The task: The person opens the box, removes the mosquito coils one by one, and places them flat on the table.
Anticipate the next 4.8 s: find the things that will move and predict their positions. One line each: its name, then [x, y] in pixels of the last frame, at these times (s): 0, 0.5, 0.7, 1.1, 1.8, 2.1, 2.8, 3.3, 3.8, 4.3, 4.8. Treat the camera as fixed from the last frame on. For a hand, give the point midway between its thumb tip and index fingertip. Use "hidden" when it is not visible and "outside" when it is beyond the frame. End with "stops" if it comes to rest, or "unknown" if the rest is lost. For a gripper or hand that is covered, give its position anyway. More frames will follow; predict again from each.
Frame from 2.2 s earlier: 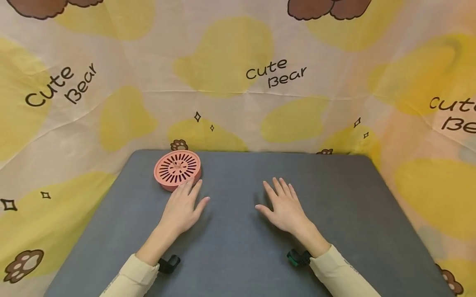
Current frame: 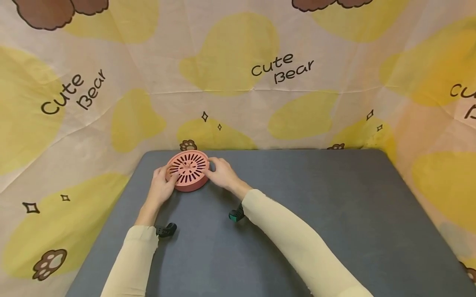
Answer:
round pink box base: [190, 176] [189, 176] [189, 176] [191, 177] [199, 176] [206, 175] [228, 175] [248, 175] [263, 180] [268, 184] [267, 184]
pink slotted lid: [189, 167] [188, 167] [188, 167] [190, 169] [198, 167] [205, 166] [227, 166] [248, 167] [263, 173] [268, 177] [267, 177]
left hand: [170, 169] [170, 169] [170, 170] [172, 170] [180, 169] [187, 168] [208, 169] [228, 171] [244, 176] [248, 180] [248, 179]
right hand: [202, 164] [200, 168] [200, 169] [202, 169] [212, 167] [220, 166] [243, 166] [265, 169] [279, 175] [283, 180] [284, 182]

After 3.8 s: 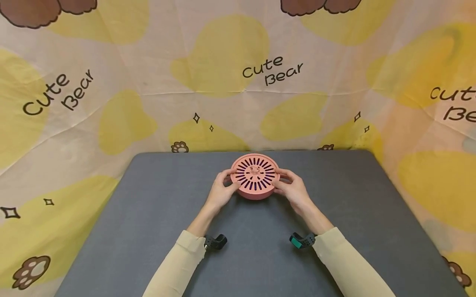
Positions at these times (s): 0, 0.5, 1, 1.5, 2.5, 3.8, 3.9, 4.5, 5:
pink slotted lid: [255, 174] [259, 178] [259, 178] [259, 179] [258, 178] [259, 177] [260, 177] [271, 173] [286, 169]
right hand: [271, 176] [274, 181] [276, 182] [277, 172] [254, 171] [254, 171] [256, 171] [270, 166] [284, 163]

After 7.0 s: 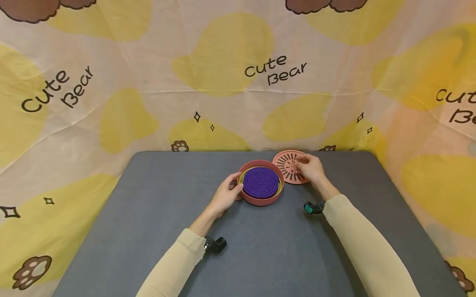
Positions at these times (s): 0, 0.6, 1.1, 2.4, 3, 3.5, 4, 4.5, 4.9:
right hand: [293, 160] [291, 156] [274, 160] [247, 176] [246, 179] [246, 179] [249, 176] [254, 175] [256, 172]

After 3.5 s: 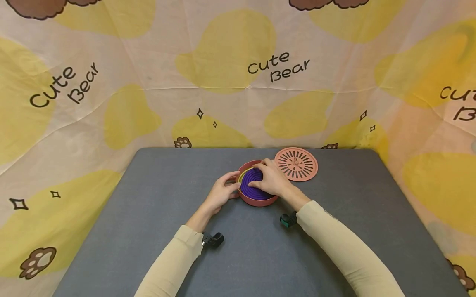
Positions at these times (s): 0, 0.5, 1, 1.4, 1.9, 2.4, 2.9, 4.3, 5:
purple mosquito coil: [258, 182] [260, 182] [260, 182] [262, 181] [271, 178] [288, 177] [310, 174] [344, 170] [342, 172]
right hand: [248, 176] [250, 173] [256, 172] [257, 168] [267, 165] [286, 162] [311, 160] [350, 161] [353, 164]

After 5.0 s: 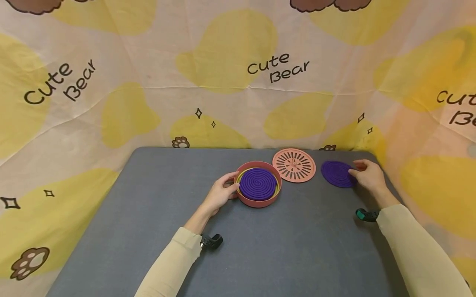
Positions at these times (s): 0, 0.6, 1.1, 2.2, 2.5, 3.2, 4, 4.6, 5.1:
right hand: [350, 166] [340, 163] [322, 166] [276, 171] [269, 170] [255, 169] [247, 172] [246, 177] [245, 176]

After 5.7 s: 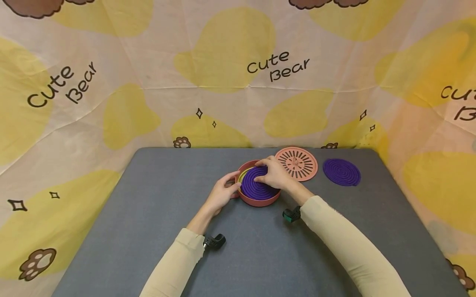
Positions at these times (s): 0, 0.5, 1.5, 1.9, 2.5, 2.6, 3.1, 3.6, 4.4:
purple mosquito coil: [260, 182] [260, 183] [271, 179] [286, 181] [318, 186] [324, 186] [354, 191] [378, 198] [380, 204]
right hand: [252, 173] [256, 170] [272, 164] [287, 165] [321, 170] [327, 171] [359, 178] [384, 187] [388, 196]

